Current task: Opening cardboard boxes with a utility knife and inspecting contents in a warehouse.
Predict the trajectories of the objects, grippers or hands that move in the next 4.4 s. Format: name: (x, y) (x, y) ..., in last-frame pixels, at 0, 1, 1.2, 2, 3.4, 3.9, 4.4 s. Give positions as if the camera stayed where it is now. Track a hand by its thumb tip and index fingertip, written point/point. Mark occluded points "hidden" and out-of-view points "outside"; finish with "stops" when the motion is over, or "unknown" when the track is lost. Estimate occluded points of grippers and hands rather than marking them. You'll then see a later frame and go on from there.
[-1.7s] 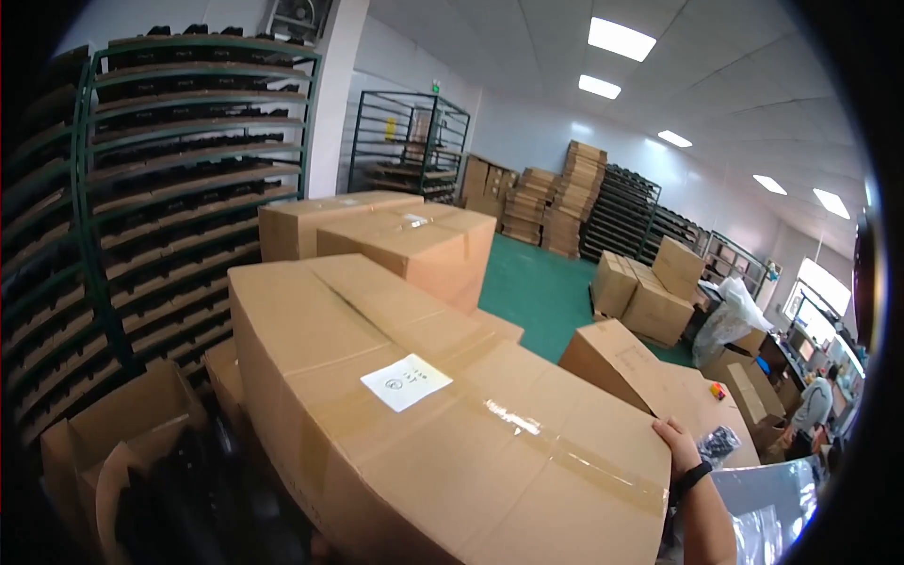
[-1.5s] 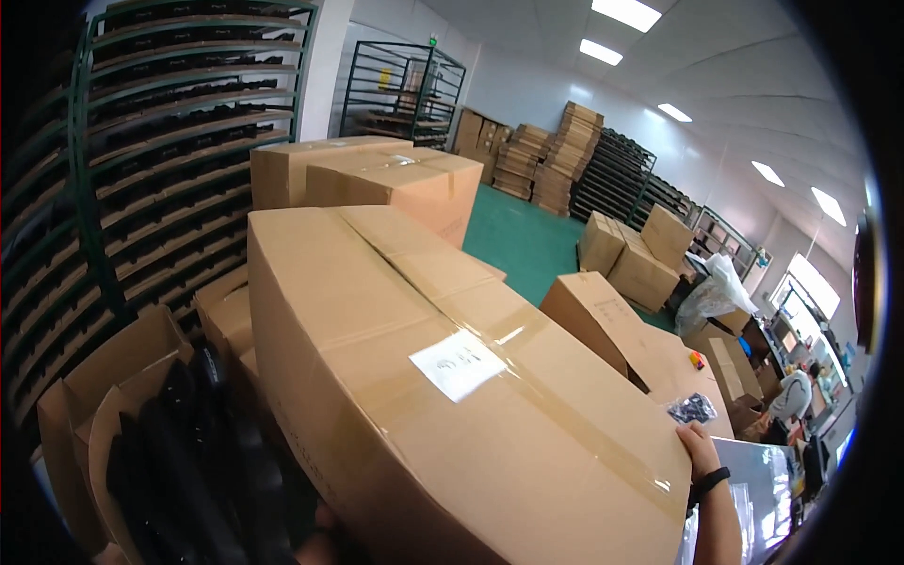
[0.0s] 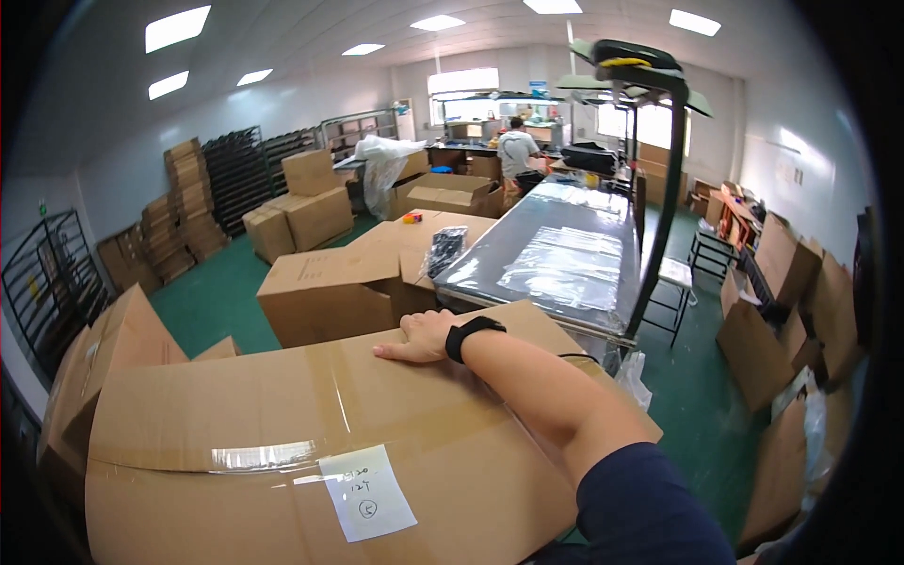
taped cardboard box with white label: (339, 445) (547, 434) (548, 444) (596, 450) stops
right hand: (378, 352)/(416, 333) (695, 383)/(704, 390) (672, 412)/(677, 400) (542, 482)/(543, 477) unknown

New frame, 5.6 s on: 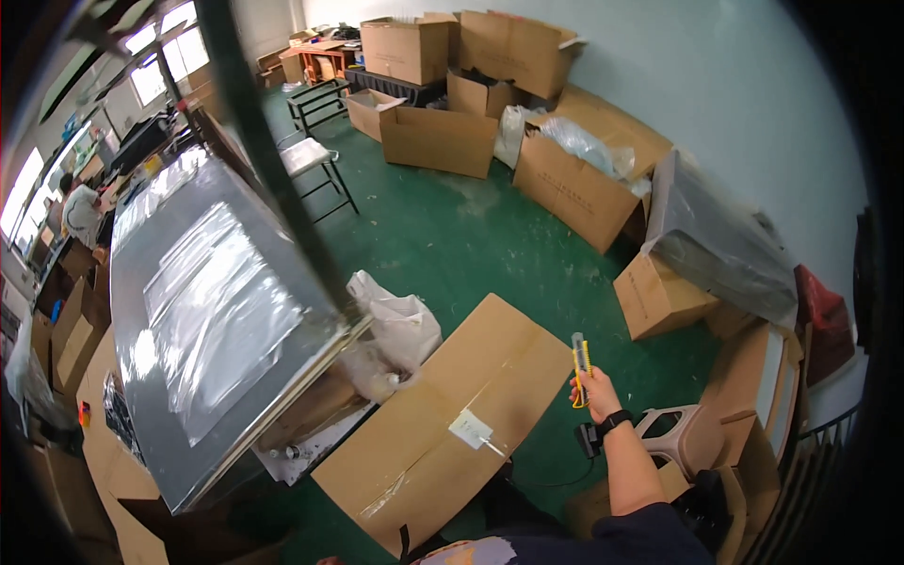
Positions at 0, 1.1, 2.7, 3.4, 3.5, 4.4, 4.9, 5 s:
yellow utility knife: (579, 370) (546, 326) (381, 535) (398, 546) (397, 550) (371, 535) (382, 548) (384, 549)
left hand: (335, 555)/(339, 560) (433, 544)/(434, 550) outside stops
right hand: (581, 370)/(577, 371) (546, 328)/(561, 329) (367, 533)/(373, 533) (381, 543)/(384, 545) (382, 546)/(385, 547) (356, 532)/(358, 532) (366, 542)/(369, 544) (367, 544)/(370, 546)

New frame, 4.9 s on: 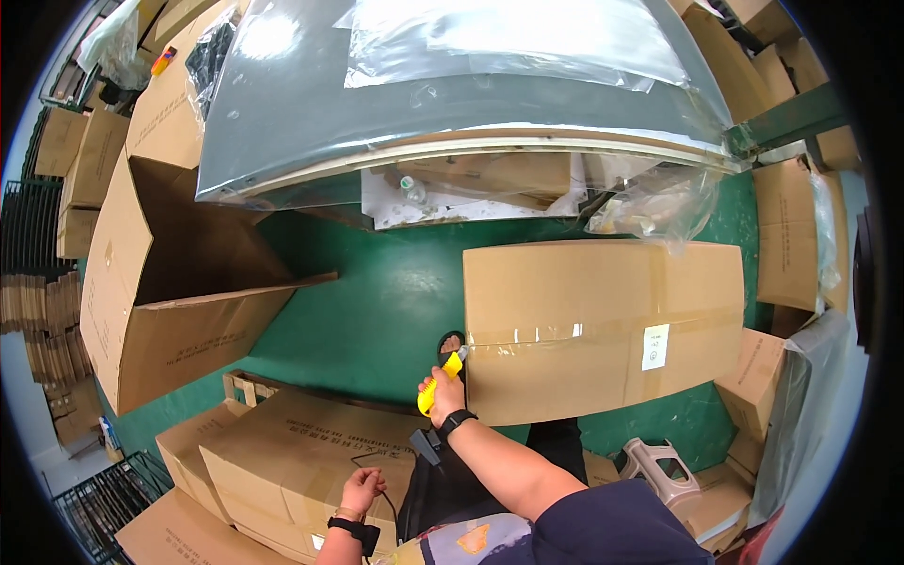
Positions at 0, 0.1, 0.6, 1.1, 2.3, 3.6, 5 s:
taped cardboard box with white label: (600, 332) (600, 332) (600, 332) (600, 332) (600, 332) (600, 322) (644, 323)
yellow utility knife: (441, 381) (442, 384) (507, 391) (504, 368) (470, 305) (652, 330) (739, 318)
left hand: (375, 472)/(378, 471) (376, 472)/(379, 471) (416, 428)/(415, 423) (486, 396)/(474, 379) (503, 392)/(499, 380) (489, 389)/(482, 392) (405, 417)/(416, 404)
right hand: (436, 367)/(435, 370) (436, 370)/(435, 374) (494, 386)/(510, 376) (501, 373)/(503, 365) (476, 301)/(478, 295) (660, 335)/(658, 324) (748, 320)/(747, 319)

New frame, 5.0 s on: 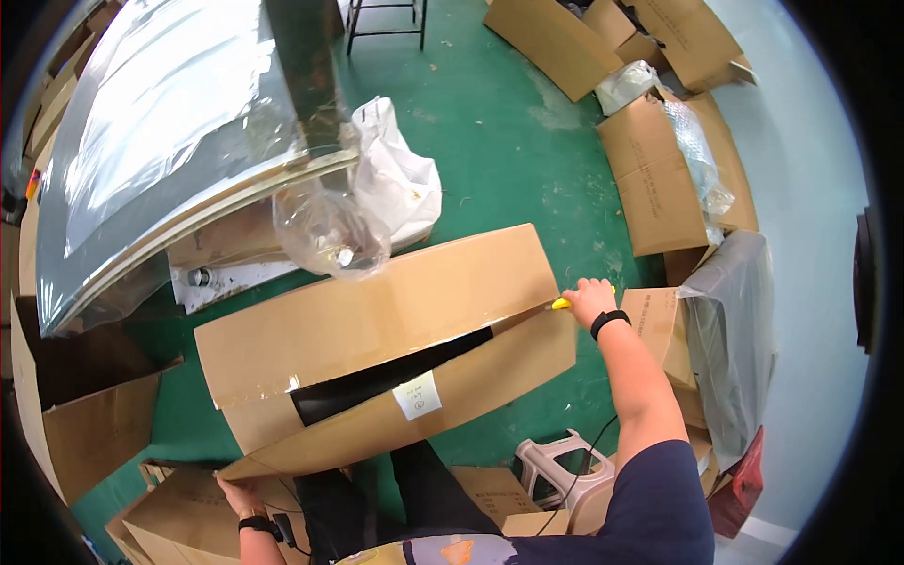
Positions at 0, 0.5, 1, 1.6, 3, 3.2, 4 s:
taped cardboard box with white label: (395, 353) (384, 351) (333, 431) (114, 546) stops
yellow utility knife: (561, 304) (593, 331) (674, 346) hidden hidden hidden hidden
left hand: (213, 472)/(228, 461) (216, 473)/(235, 466) (239, 423)/(248, 425) (204, 447)/(215, 449) unknown
right hand: (575, 303)/(574, 301) (594, 337)/(608, 349) (664, 347)/(676, 332) unknown

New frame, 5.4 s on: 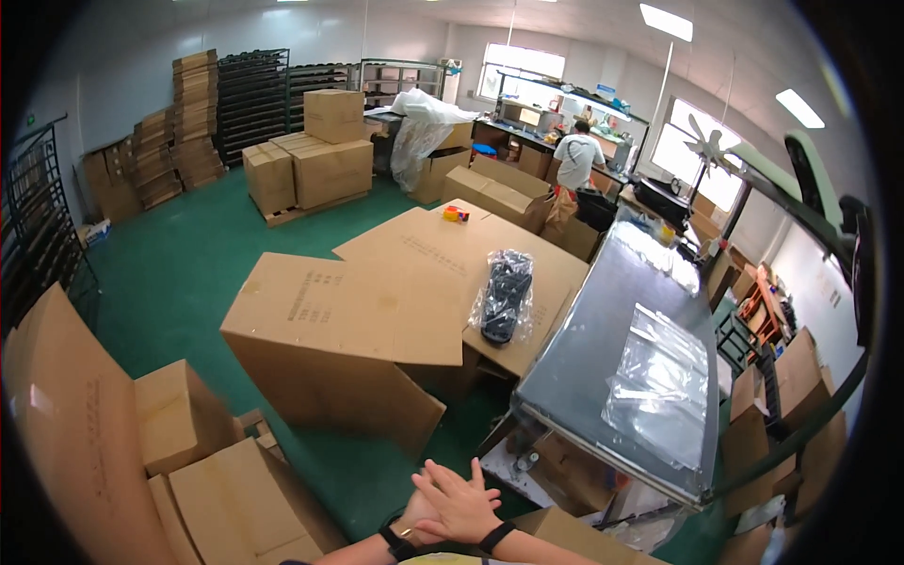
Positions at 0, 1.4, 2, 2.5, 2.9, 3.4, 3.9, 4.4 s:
empty open cardboard box: (346, 346) (345, 347) (324, 327) (279, 285) (242, 295) (253, 302) hidden hidden
left hand: (405, 468)/(463, 474) (314, 389)/(304, 387) (287, 348)/(298, 361) (191, 307)/(196, 306) (245, 335)/(209, 320) (203, 303)/(205, 312) (269, 349)/(273, 356) (325, 375)/(324, 377)
right hand: (419, 519)/(422, 477) (464, 361)/(453, 363) (402, 315)/(383, 320) (252, 228)/(253, 245) (192, 226)/(193, 224) (304, 367)/(308, 364) (353, 407)/(363, 400) (428, 485)/(437, 482)

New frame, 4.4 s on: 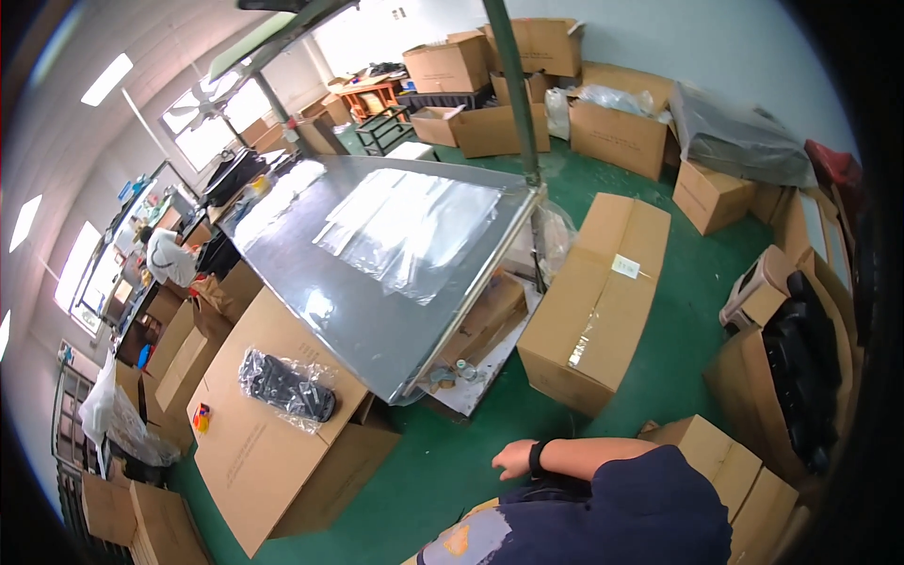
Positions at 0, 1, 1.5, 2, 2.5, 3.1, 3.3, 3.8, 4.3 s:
orange and blue tape dispenser: hidden hidden hidden hidden (505, 303) (583, 322) (594, 318) (587, 316) (576, 295)
left hand: outside (481, 311)/(472, 292) (474, 309)/(464, 296) (470, 320)/(459, 308) (476, 302)/(468, 290) (550, 287)/(553, 294) (569, 291)/(574, 301) (564, 292)/(565, 296) (546, 271)/(546, 268)
right hand: (504, 480)/(499, 469) (523, 359)/(523, 353) (494, 289)/(494, 279) (492, 304)/(490, 302) (505, 308)/(505, 308) (607, 334)/(597, 329) (619, 340)/(607, 334) (606, 335)/(603, 331) (585, 324)/(589, 320)

